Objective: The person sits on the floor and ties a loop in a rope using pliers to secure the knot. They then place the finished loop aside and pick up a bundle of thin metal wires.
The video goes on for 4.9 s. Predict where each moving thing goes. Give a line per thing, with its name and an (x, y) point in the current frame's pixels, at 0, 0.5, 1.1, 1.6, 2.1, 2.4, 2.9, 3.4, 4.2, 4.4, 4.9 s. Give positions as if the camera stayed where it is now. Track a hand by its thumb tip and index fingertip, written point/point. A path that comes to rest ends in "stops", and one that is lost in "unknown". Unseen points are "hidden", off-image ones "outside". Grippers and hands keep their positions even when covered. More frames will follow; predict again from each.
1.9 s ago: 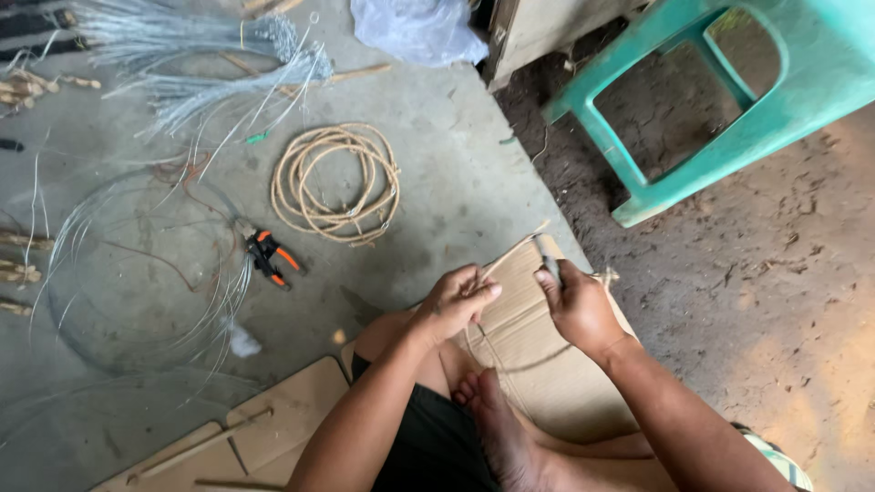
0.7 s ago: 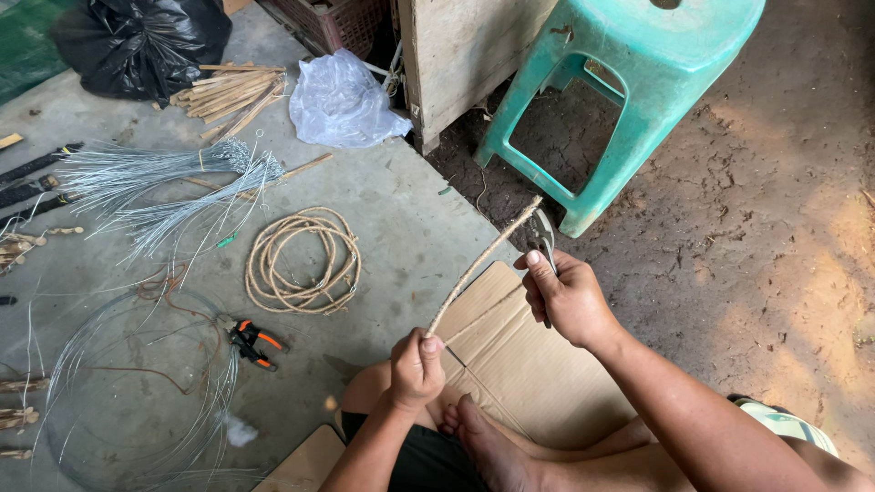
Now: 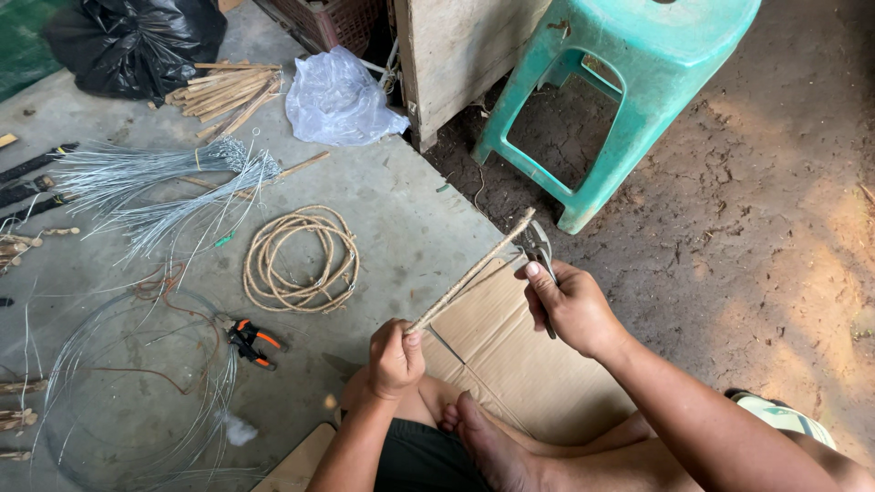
short tan rope with metal fitting: (454, 291) (456, 286) (495, 329) (470, 368) (463, 388) (472, 403) (479, 386) (556, 355) (541, 353) (529, 418) (414, 267)
gray metal pliers: (540, 256) (481, 316) (551, 365) stops
left hand: (417, 328)/(416, 328) (450, 309)/(442, 272) (474, 326)/(491, 295) (463, 347)/(499, 329) (434, 321)/(437, 324) (449, 314)/(449, 319) (465, 301)/(467, 303) (544, 341)/(544, 336) (530, 354)/(530, 344) (513, 339)/(545, 356) (509, 350)/(515, 312)
right hand: (531, 268)/(523, 287) (489, 347)/(485, 300) (569, 314)/(567, 292) (543, 331)/(532, 318) (532, 334)/(521, 320) (539, 334)/(531, 307) (555, 318)/(543, 316) (564, 367)/(559, 360) (551, 356)/(546, 328) (547, 338)/(546, 330) (547, 330)/(533, 321)

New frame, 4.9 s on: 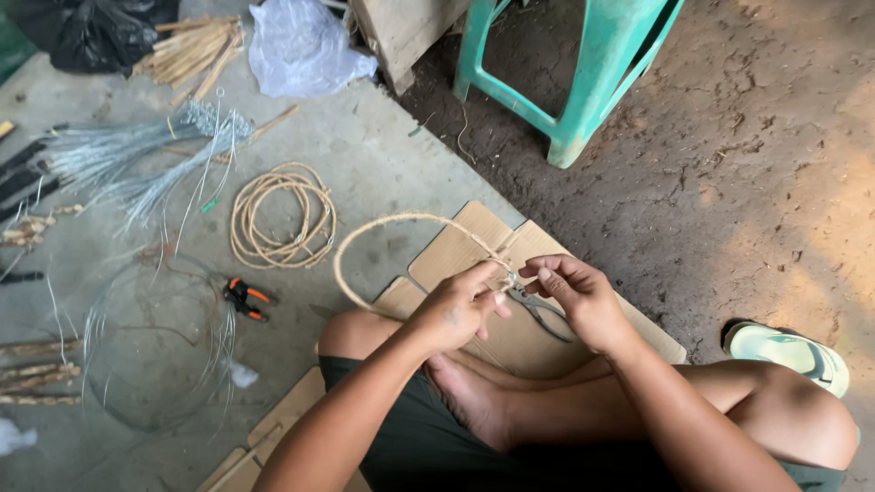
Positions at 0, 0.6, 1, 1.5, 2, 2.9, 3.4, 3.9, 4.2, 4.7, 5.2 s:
short tan rope with metal fitting: (396, 217) (455, 186) (541, 152) (478, 203) (442, 261) (449, 267) (458, 273) (486, 268) (486, 264) (480, 262) (491, 265)
gray metal pliers: (539, 309) (539, 309) (539, 309) (539, 309) (536, 305) (496, 351) (479, 316) (485, 306) (485, 306) (492, 300) (490, 301)
left hand: (498, 296)/(506, 255) (478, 326)/(482, 327) (467, 262)/(463, 228) (459, 248)/(466, 239) (432, 262)/(452, 254) (443, 276)/(454, 259) (450, 286)/(472, 269) (460, 291)/(485, 277) (459, 291)/(485, 273) (497, 303)/(495, 279) (515, 305)/(500, 302)
right hand: (542, 272)/(528, 263) (511, 289)/(511, 282) (530, 267)/(526, 268) (490, 313)/(493, 313) (548, 334)/(569, 303) (512, 371)/(497, 362) (504, 363)/(472, 340) (507, 366)/(472, 326) (507, 362)/(476, 336) (492, 333)/(487, 348) (493, 350)/(494, 363)

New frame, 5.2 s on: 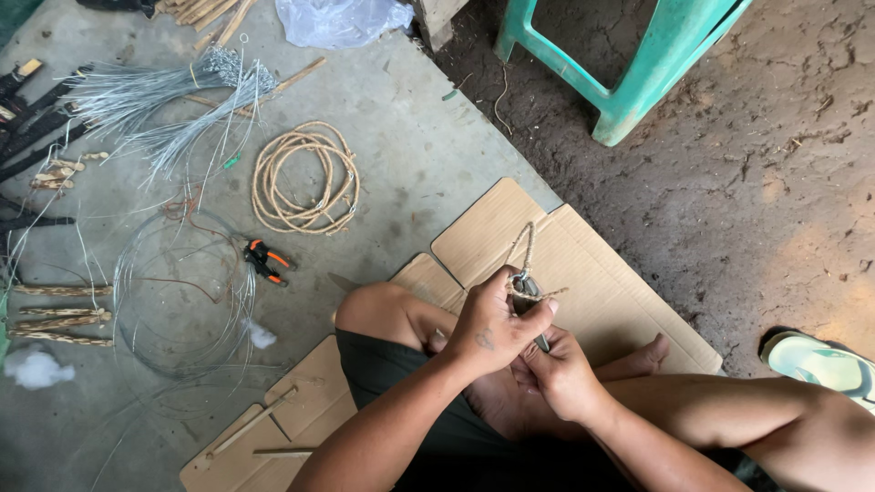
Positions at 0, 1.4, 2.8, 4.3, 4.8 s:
short tan rope with metal fitting: (526, 253) (467, 269) (522, 308) (568, 328) (529, 309)
gray metal pliers: (529, 303) (576, 297) (541, 310) (578, 334) (590, 306)
left hand: (551, 303)/(534, 297) (460, 282)/(487, 233) (507, 296)/(511, 299) (549, 326)/(541, 327) (577, 406)/(545, 355)
right hand: (519, 342)/(519, 355) (566, 329)/(544, 288) (543, 351)/(522, 290) (546, 339)/(536, 314) (553, 315)/(543, 290)

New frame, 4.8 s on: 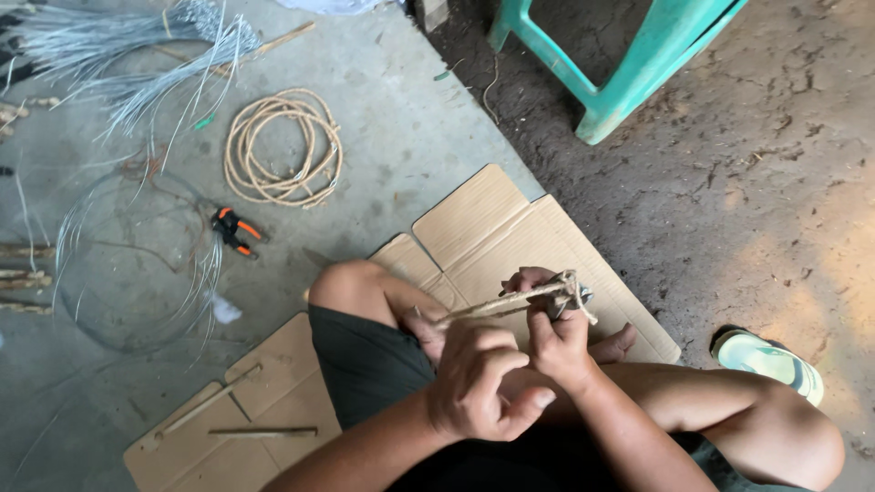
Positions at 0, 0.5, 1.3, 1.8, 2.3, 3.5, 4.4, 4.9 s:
short tan rope with metal fitting: (509, 301) (525, 274) (550, 276) (558, 300) (564, 310) (548, 253) (464, 234) (500, 250)
gray metal pliers: (570, 299) (593, 278) (596, 268) (599, 268) (598, 269) (554, 254) (538, 271) (544, 259)
left hand: (561, 394)/(534, 344) (573, 361)/(536, 263) (572, 328)/(552, 276) (566, 319)/(552, 291) (558, 322)/(550, 285) (533, 284)/(520, 240) (442, 226)/(479, 226) (491, 268)/(511, 253)
right hand: (531, 308)/(524, 282) (564, 286)/(559, 256) (577, 278)/(569, 257) (574, 276)/(568, 262) (575, 282)/(564, 271) (538, 273)/(537, 250) (534, 284)/(547, 248) (517, 282)/(500, 272)

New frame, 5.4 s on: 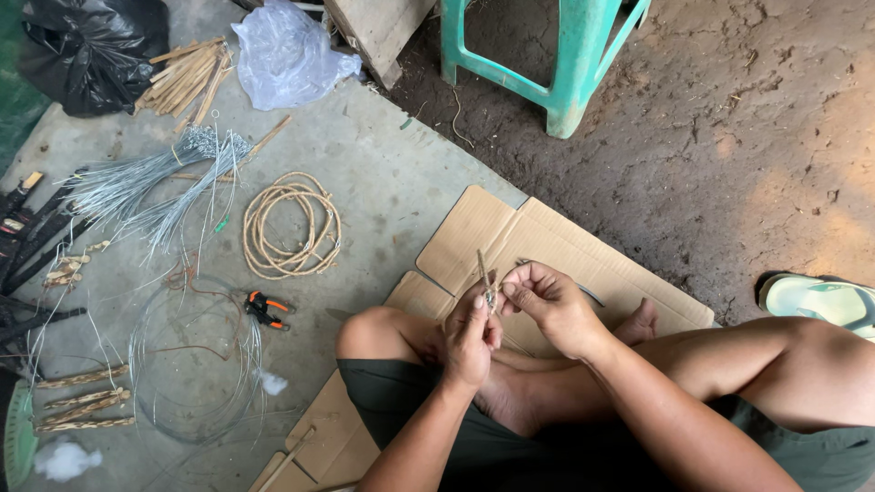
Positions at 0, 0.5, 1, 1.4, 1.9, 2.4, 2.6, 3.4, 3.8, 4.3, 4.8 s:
short tan rope with metal fitting: (485, 280) (492, 299) (496, 294) (503, 296) (426, 295) (420, 290) (421, 291) (444, 286) (516, 300) (507, 300) (505, 296)
left hand: (480, 297)/(498, 278) (485, 308)/(480, 298) (493, 299)/(490, 296) (504, 302)/(500, 298) (515, 294)/(513, 287) (513, 290)/(509, 267) (514, 293)/(508, 266) (524, 310)/(512, 299) (515, 312)/(506, 311) (491, 301)/(487, 303) (488, 294)/(486, 296)
right hand: (510, 287)/(506, 292) (498, 296)/(491, 295) (517, 293)/(508, 285) (509, 311)/(501, 303) (532, 288)/(532, 283) (529, 292)/(523, 284) (529, 283)/(531, 277) (537, 290)/(533, 294) (527, 298)/(524, 301) (530, 293)/(534, 302) (532, 287)/(538, 293)

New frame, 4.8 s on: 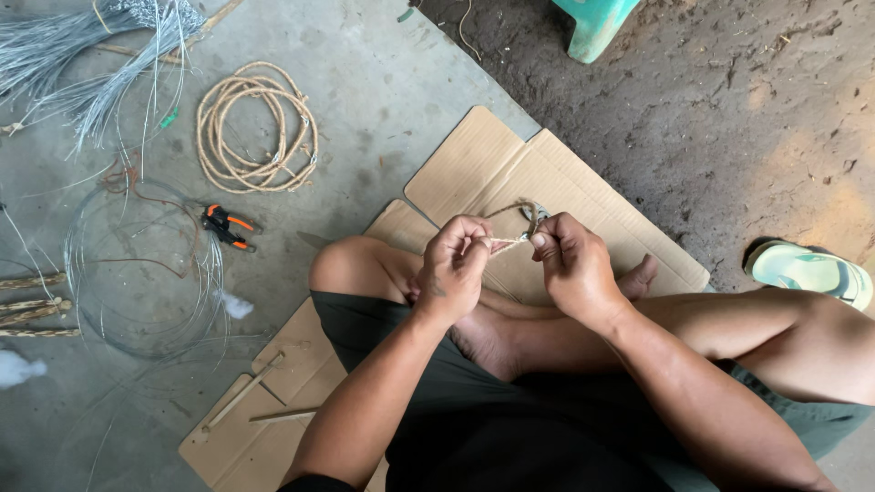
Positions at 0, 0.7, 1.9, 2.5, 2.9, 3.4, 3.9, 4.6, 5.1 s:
short tan rope with metal fitting: (506, 243) (487, 213) (516, 294) (522, 304) (526, 228) (494, 290) (500, 296) (513, 312) (509, 312)
left hand: (488, 240)/(486, 242) (512, 241)/(512, 236) (511, 233)/(511, 238) (517, 223)/(516, 230) (517, 222)/(518, 223) (515, 221)/(510, 220) (504, 228)/(511, 227) (507, 209)/(508, 207) (515, 206)/(517, 177)
right hand: (536, 236)/(541, 242) (534, 230)/(530, 239) (531, 237)/(533, 234) (540, 221)/(543, 223) (542, 213)/(545, 218) (521, 247)/(518, 242) (521, 236)/(525, 229) (528, 234)/(530, 231) (527, 225)/(528, 217)

